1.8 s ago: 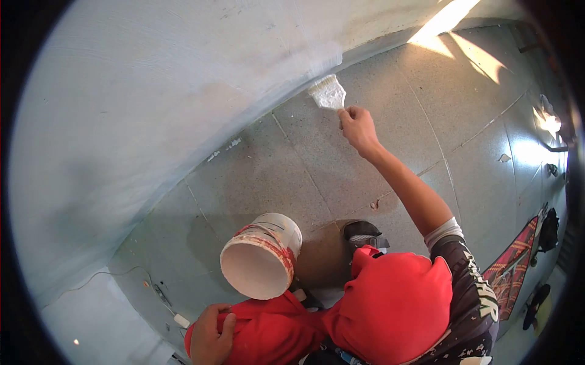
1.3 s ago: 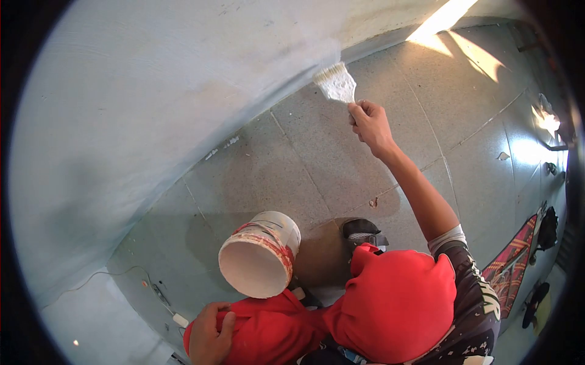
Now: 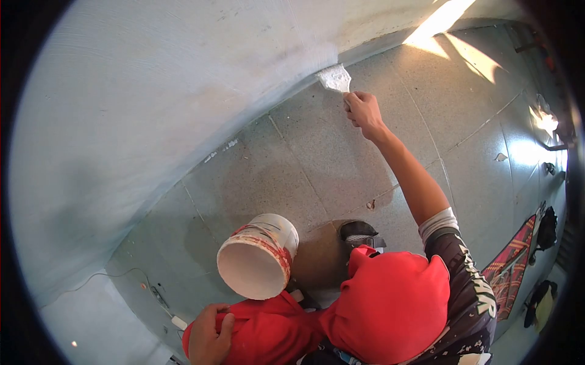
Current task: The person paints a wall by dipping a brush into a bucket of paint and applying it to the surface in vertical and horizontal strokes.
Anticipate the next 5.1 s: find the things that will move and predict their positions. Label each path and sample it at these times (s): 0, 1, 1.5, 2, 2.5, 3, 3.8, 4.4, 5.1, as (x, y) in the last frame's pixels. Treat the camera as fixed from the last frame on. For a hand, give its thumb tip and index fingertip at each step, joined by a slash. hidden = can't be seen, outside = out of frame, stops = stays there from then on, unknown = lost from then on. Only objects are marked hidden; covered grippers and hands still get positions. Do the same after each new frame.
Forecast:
white paint brush: (336, 79) (329, 88) (342, 32) (321, 97) (325, 63) (317, 95) (298, 81) (368, 79) outside
left hand: (229, 316)/(226, 308) (229, 320)/(226, 312) (232, 322)/(228, 314) (230, 324)/(226, 316) (227, 319)/(221, 313) (220, 350)/(220, 344) (231, 340)/(232, 338) (227, 328)/(227, 327) (224, 321)/(223, 318)
right hand: (347, 95)/(347, 106) (340, 102)/(340, 115) (358, 61)/(354, 78) (330, 106)/(332, 119) (345, 92)/(344, 106) (326, 105)/(326, 117) (315, 102)/(314, 110) (388, 106)/(387, 91) (429, 14)/outside

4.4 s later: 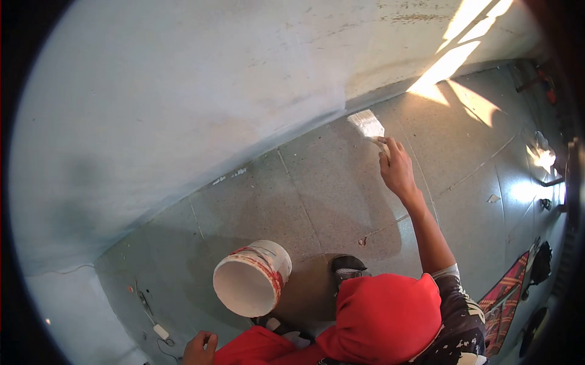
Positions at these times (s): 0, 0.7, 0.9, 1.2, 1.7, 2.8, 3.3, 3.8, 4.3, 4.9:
white paint brush: (369, 127) (414, 21) (369, 79) (367, 104) (326, 99) (245, 279) (245, 275) (251, 269) (292, 256) (333, 256)
white and red paint bucket: (252, 278) (252, 278) (252, 278) (252, 278) (252, 278) (254, 275) (257, 272) (264, 259) (265, 257) (306, 238)
left hand: (214, 337)/(213, 337) (213, 329)/(211, 327) (212, 326)/(211, 324) (210, 329)/(207, 325) (188, 246)/(198, 256) (222, 262)/(235, 267) (221, 256)/(244, 261) (220, 247)/(247, 248) (217, 241)/(243, 250) (252, 221)/(276, 231)
right hand: (384, 152)/(385, 139) (420, 75)/(415, 53) (380, 107)/(376, 93) (382, 121)/(376, 113) (371, 134)/(369, 110) (251, 282)/(251, 279) (251, 279)/(249, 276) (250, 266)/(263, 265) (297, 248)/(309, 260) (354, 248)/(359, 262)

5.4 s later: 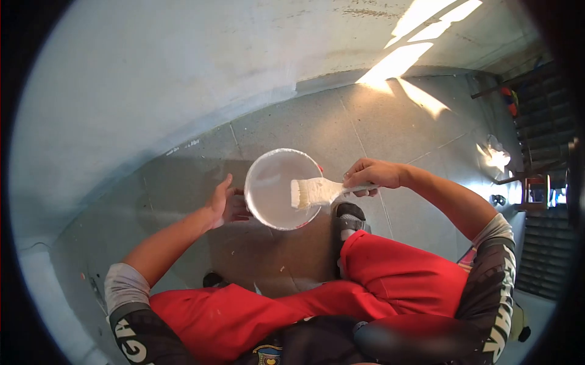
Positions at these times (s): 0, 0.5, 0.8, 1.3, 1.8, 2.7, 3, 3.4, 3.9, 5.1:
white paint brush: (320, 192) (315, 168) (306, 152) (316, 112) (340, 93) (349, 78) (349, 66) outside (341, 74) outside
left hand: (231, 171)/(250, 192) (229, 229)/(218, 231) (192, 217)/(181, 221) (236, 272)/(223, 259) (285, 248)/(268, 211) (292, 247)/(271, 210) (300, 241)/(279, 207) (298, 240)/(281, 204) (297, 245)/(279, 207) (296, 247)/(277, 212)
right hand: (347, 182)/(355, 191) (340, 168)/(339, 173) (333, 158)/(328, 160) (329, 128)/(329, 129) (352, 111)/(355, 113) (361, 92)/(361, 100) (357, 80)/(357, 86) outside/(423, 3) (346, 84)/(346, 89) outside

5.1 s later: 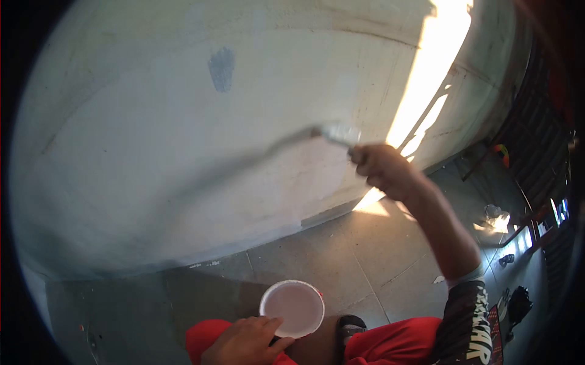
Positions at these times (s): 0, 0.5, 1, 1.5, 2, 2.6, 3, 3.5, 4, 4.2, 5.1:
white paint brush: (341, 136) (334, 72) (324, 116) (312, 176) (305, 197) (298, 219) (335, 137) (295, 226) (269, 122) (275, 203) (292, 307)
left hand: (293, 339)/(280, 318) (277, 342)/(270, 325) (288, 348)/(287, 331) (283, 347)/(286, 321) (294, 355)/(294, 331) (294, 355)/(293, 332) (297, 353)/(295, 330) (295, 356)/(291, 330) (288, 354)/(286, 330) (283, 355)/(281, 331) outside/(279, 344)
right hand: (356, 150)/(352, 158) (368, 90)/(351, 100) (354, 127)/(345, 133) (326, 191)/(319, 197) (349, 100)/(336, 108) (306, 225)/(305, 234) (325, 129)/(315, 136) (303, 234)/(300, 240) (284, 154)/(274, 158) (286, 218)/(281, 222) (308, 304)/(312, 302)

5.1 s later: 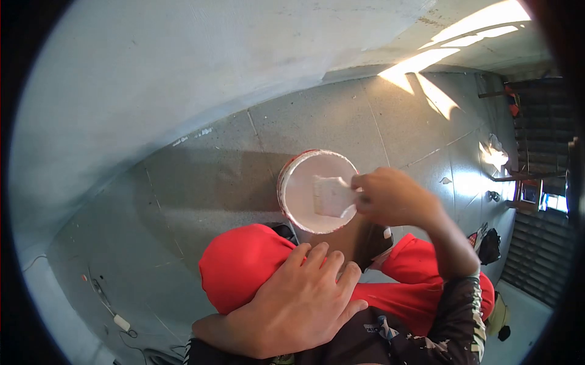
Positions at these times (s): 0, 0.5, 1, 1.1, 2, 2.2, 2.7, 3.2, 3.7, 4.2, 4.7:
white paint brush: (337, 196) (309, 192) (307, 190) (306, 190) (304, 189) (308, 191) (329, 190) (340, 192) (346, 188) (348, 189) (349, 194)
left hand: (359, 303)/(345, 268) (362, 301)/(345, 269) (362, 298)/(344, 265) (361, 297)/(344, 264) (361, 293)/(344, 259) (359, 292)/(343, 258) (360, 292)/(344, 257) (349, 300)/(335, 265) (339, 309)/(326, 270) (338, 293)/(320, 254) (338, 283)/(319, 246)
right hand: (363, 196)/(363, 191) (324, 198)/(328, 197) (323, 196)/(323, 196) (320, 196)/(323, 196) (317, 194)/(320, 193) (323, 195)/(324, 196) (365, 195)/(363, 184) (378, 197)/(376, 183) (379, 192)/(385, 183) (379, 188)/(384, 183) (381, 187)/(380, 184)

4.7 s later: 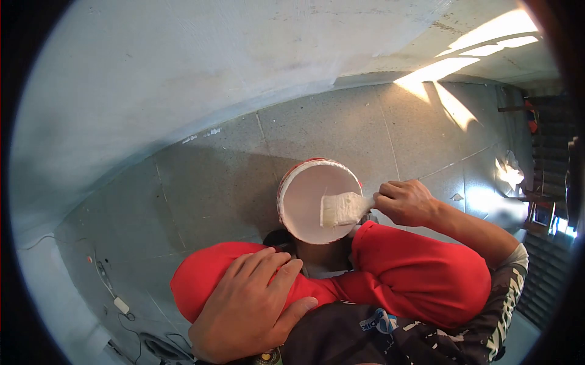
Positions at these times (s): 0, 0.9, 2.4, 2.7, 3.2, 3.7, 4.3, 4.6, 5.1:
white paint brush: (347, 208) (346, 203) (349, 201) (351, 197) (351, 199) (351, 177) (374, 116) (359, 104) (356, 96)
right hand: (382, 204)/(381, 201) (385, 202)/(378, 200) (381, 199)/(384, 193) (383, 195)/(385, 191) (382, 196)/(385, 191) (379, 190)/(387, 188) (386, 136)/(385, 146) (366, 120)/(363, 127) (362, 110)/(358, 116)

